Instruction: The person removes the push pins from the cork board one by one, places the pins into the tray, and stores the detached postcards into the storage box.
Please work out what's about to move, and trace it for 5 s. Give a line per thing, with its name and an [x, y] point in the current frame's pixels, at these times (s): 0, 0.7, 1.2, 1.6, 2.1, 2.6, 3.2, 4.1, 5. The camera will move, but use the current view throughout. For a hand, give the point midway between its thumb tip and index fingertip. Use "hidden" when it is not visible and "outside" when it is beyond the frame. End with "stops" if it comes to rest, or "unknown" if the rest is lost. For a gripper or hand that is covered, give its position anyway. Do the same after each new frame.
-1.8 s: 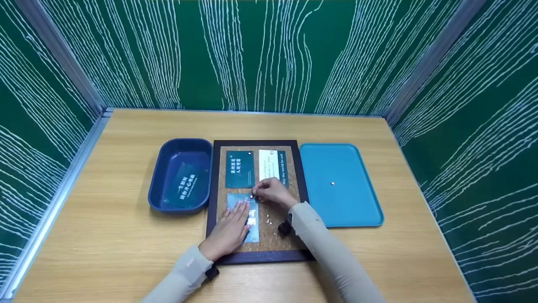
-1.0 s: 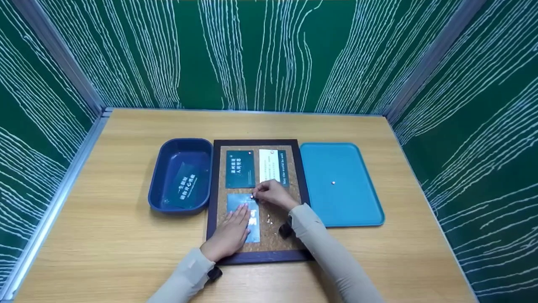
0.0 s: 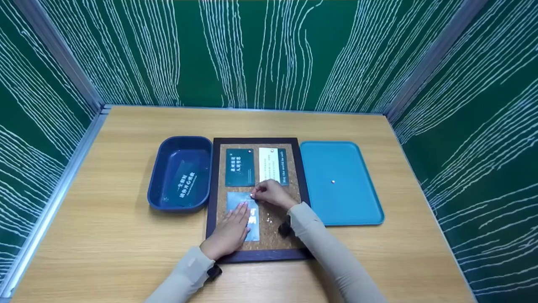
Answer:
small silver push pin: [252, 195] [252, 196] [252, 196] [253, 196] [255, 196] [259, 192] [278, 182] [311, 175] [331, 175]
right hand: [263, 194] [265, 195] [266, 195] [266, 195] [267, 194] [271, 190] [291, 182] [322, 173] [343, 177]

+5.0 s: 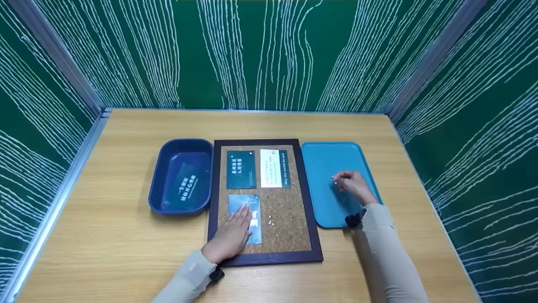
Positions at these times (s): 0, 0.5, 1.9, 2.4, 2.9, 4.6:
right hand: [345, 178] [349, 178] [351, 180] [351, 180] [351, 181] [333, 169]

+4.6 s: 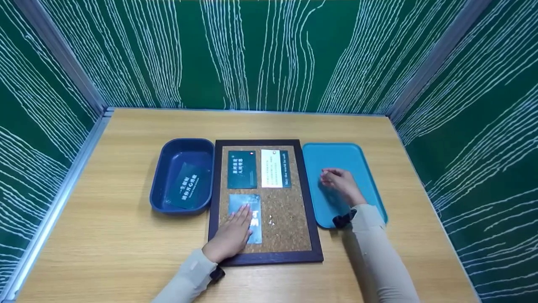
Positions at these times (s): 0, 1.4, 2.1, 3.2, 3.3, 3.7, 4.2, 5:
right hand: [334, 169] [289, 185] [280, 191] [278, 193] stops

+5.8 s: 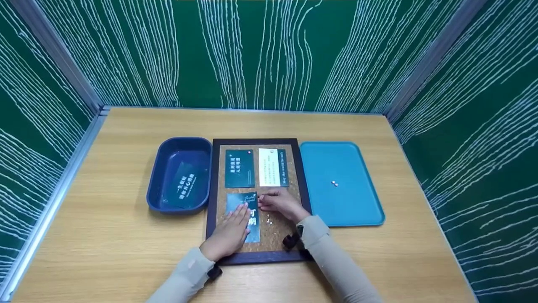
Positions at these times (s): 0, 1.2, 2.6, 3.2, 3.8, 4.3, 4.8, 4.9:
left hand: [261, 217] [261, 218] [246, 188] [209, 162] [169, 152] [158, 159] [162, 167] [162, 168]

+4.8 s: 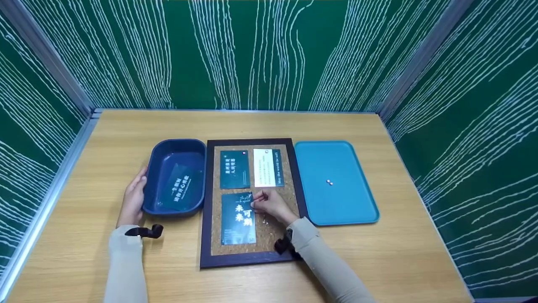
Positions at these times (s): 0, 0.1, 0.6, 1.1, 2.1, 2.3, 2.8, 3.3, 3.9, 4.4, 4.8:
teal postcard with four large white characters (未来可期): [238, 218] [238, 218] [238, 218] [239, 218] [235, 212] [233, 209] [229, 200] [219, 189] [204, 179] [191, 177] [186, 176]
right hand: [263, 202] [263, 201] [263, 201] [263, 200] [260, 192] [259, 190] [256, 181] [247, 170] [233, 162] [221, 160] [216, 160]

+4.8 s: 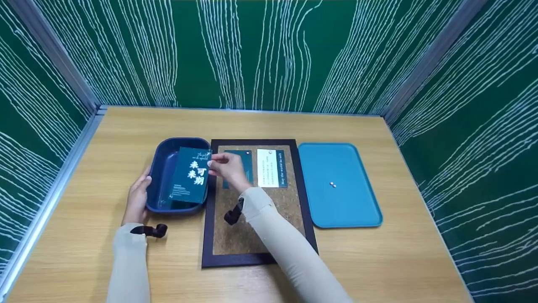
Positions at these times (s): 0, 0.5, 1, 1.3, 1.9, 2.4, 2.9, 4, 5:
teal postcard with four large white characters (未来可期): [190, 174] [186, 176] [185, 179] [185, 181] [185, 182] stops
right hand: [220, 160] [214, 160] [210, 165] [209, 167] [209, 168] [208, 169] [208, 170] [209, 171] [243, 162]

